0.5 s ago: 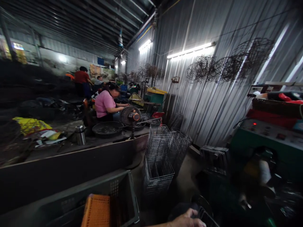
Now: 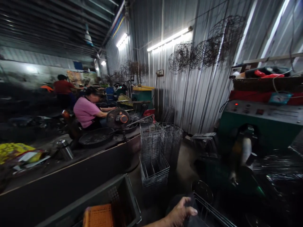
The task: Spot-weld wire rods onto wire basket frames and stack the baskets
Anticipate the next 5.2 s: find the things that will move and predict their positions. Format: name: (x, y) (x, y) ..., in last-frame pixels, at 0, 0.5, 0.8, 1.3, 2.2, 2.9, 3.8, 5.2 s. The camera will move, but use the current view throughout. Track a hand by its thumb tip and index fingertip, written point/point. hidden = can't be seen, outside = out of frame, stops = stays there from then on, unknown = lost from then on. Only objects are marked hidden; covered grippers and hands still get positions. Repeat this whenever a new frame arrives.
wire basket frame: (211, 213) (221, 193) (205, 184) (207, 189) (209, 185) (210, 184) (211, 183) hidden
short wire rod: hidden hidden outside (234, 209) (229, 204) (233, 195) (233, 189) hidden
left hand: (194, 213)/(193, 201) (210, 195)/(203, 167) (211, 201)/(219, 183) (217, 202)/(225, 187) (215, 195)/(224, 182) (220, 189)/(226, 177) (224, 187)/(227, 175) unknown

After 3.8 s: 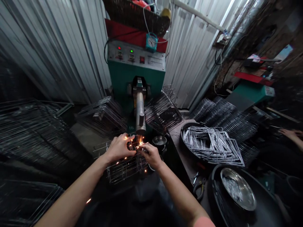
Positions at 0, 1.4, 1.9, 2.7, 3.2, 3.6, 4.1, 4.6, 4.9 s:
wire basket frame: (122, 159) hidden hidden (135, 171) (141, 165) (142, 164) (140, 161) (139, 158) (140, 159)
small bunch of wire rods: hidden hidden (223, 202) (175, 188) (140, 165) (141, 167) (139, 165) (140, 157) (139, 158)
right hand: (140, 153)/(139, 148) (183, 183)/(180, 181) (221, 205)/(221, 204) (172, 191)/(169, 186) (144, 169)/(140, 165) (145, 173)/(139, 169) (145, 168)/(138, 167) (145, 160)/(138, 158) (143, 159)/(138, 157)

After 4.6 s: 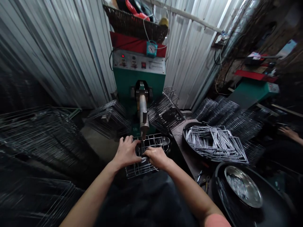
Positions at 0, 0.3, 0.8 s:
wire basket frame: (143, 155) (144, 156) (143, 149)
small bunch of wire rods: (144, 154) (144, 155) (150, 146)
left hand: (139, 157)/(140, 143) (140, 154)/(140, 142) (141, 147)/(139, 135)
right hand: (149, 157)/(142, 155) (147, 156)/(142, 155) (151, 147)/(147, 143)

